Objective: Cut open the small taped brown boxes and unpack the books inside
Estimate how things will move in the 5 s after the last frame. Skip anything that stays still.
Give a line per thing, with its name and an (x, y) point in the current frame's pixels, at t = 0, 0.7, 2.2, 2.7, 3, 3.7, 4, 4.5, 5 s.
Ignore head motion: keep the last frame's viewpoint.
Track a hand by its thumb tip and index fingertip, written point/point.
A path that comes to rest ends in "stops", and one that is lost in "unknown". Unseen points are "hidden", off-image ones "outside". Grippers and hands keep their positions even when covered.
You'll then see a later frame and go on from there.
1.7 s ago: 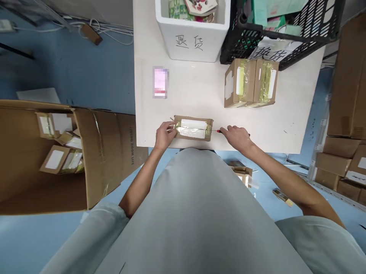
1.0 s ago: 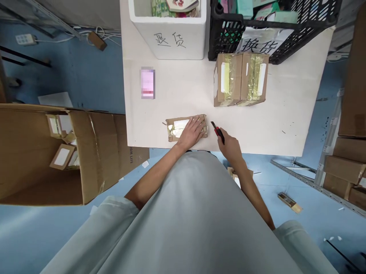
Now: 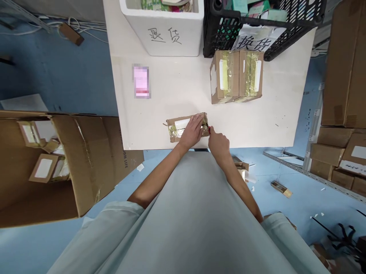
small taped brown cardboard box: (187, 128) (189, 128) (190, 128) (192, 128) (187, 128) (197, 126) (186, 125) (175, 126) (172, 128)
red and black utility knife: (210, 132) (197, 143) hidden (221, 130) (227, 123) (228, 128) stops
left hand: (202, 128)/(206, 117) (174, 120)/(176, 116) (171, 122)/(175, 122) (182, 126)/(183, 113) (204, 138)/(209, 113) (188, 144)/(187, 113) (192, 145)/(181, 114) (179, 132)/(172, 113) (151, 136)/(154, 125)
right hand: (214, 137)/(213, 129) (198, 148)/(199, 137) unknown

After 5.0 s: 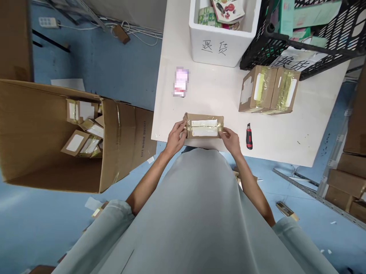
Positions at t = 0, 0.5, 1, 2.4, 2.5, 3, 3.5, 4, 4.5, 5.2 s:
small taped brown cardboard box: (204, 126) (213, 126) stops
red and black utility knife: (249, 136) (249, 132) (242, 134) (236, 129) (234, 128) (230, 129) (242, 130) (234, 127) (237, 129) (248, 132)
left hand: (187, 129)/(189, 121) (198, 127)/(197, 123) (197, 128)/(199, 124) (197, 129)/(198, 122) (197, 129)/(198, 122) (198, 128)/(198, 122) (199, 129)/(200, 122) (200, 129)/(200, 122) (199, 129)/(200, 122) (202, 129)/(203, 122)
right hand: (218, 131)/(219, 128) (245, 135)/(250, 130) (241, 136)/(243, 130) (242, 130)/(237, 129) (239, 130)/(233, 128) (237, 130)/(231, 130) (250, 133)/(243, 132) (244, 130)/(237, 131) (244, 131)/(238, 132) (252, 136)/(247, 132)

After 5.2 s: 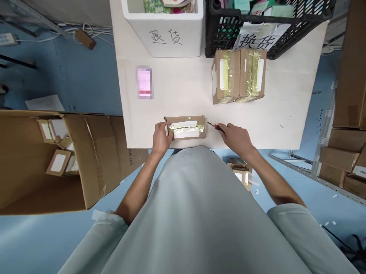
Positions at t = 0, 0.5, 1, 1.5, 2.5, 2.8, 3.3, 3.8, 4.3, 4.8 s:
red and black utility knife: (218, 128) (208, 134) (207, 137) (206, 139) (171, 136) (171, 138) (183, 142) (226, 127) (226, 134) (226, 134)
left hand: (172, 131)/(173, 124) (200, 131)/(204, 123) (199, 131)/(204, 123) (200, 131)/(204, 124) (170, 122)/(172, 120) (171, 122)/(172, 119) (169, 121)/(171, 117) (181, 140)/(181, 131) stops
right hand: (222, 131)/(219, 127) (208, 138)/(210, 129) (207, 140)/(210, 130) (206, 144)/(210, 135) (169, 139)/(174, 129) (170, 144)/(174, 136) (184, 144)/(185, 136) (223, 131)/(226, 123) (202, 122)/(198, 119) (200, 122)/(201, 119)

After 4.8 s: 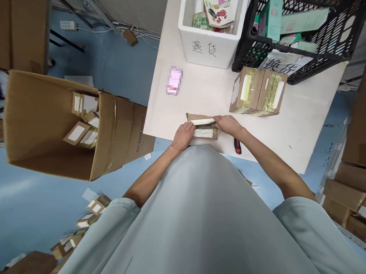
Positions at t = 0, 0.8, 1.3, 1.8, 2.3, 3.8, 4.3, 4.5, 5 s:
small taped brown cardboard box: (203, 128) (203, 125) (200, 124) (200, 124) (196, 121) (206, 128) (207, 121) stops
left hand: (192, 135)/(195, 131) (193, 136)/(194, 135) (189, 134)/(196, 118) (184, 130)/(195, 120) unknown
right hand: (215, 123)/(216, 121) (221, 116)/(223, 122) (194, 128)/(197, 124) (187, 133)/(192, 123) (186, 130)/(191, 129) (219, 137)/(222, 130) (219, 134)/(216, 112) (217, 133)/(218, 111) (215, 133)/(219, 112)

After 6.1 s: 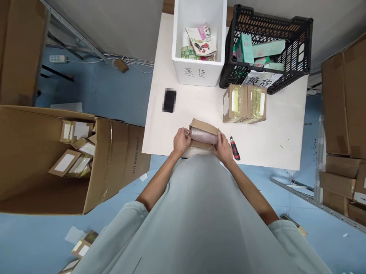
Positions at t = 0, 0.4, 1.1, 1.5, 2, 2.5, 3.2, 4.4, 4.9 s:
small taped brown cardboard box: (204, 135) (200, 134) (196, 133) (200, 130) (205, 122) (192, 128) stops
pink illustrated book: (204, 136) (202, 135) (200, 132) (202, 134) (204, 128) (203, 120) (219, 125) (198, 115) (168, 98)
translucent white wrapping sleeve: (204, 136) (202, 135) (199, 133) (202, 134) (205, 127) (205, 118) (212, 122) (209, 128) (204, 127)
left hand: (187, 136)/(189, 132) (185, 135)/(186, 133) (184, 128)/(184, 123) (198, 138)/(203, 134) (197, 134)/(202, 135) (201, 116)/(194, 120) (199, 126)/(205, 128) (192, 113)/(186, 114) (159, 98)/(154, 100)
right hand: (214, 149)/(218, 132) (216, 147)/(218, 131) (213, 144)/(216, 127) (213, 145)/(215, 129) (213, 140)/(219, 122) (220, 127)/(220, 119) (225, 120)/(222, 125) (220, 121)/(218, 123) (191, 126)/(188, 126)

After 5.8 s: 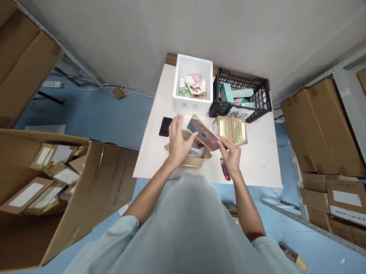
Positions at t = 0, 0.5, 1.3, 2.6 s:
pink illustrated book: (204, 134) (211, 131) (209, 134) (194, 132)
left hand: (198, 133)/(189, 118) (202, 141)/(200, 137) (193, 136)/(192, 131) (186, 134)/(186, 128)
right hand: (218, 141)/(215, 138) (220, 144)/(218, 144) (211, 142)/(212, 139) (202, 134)/(202, 131)

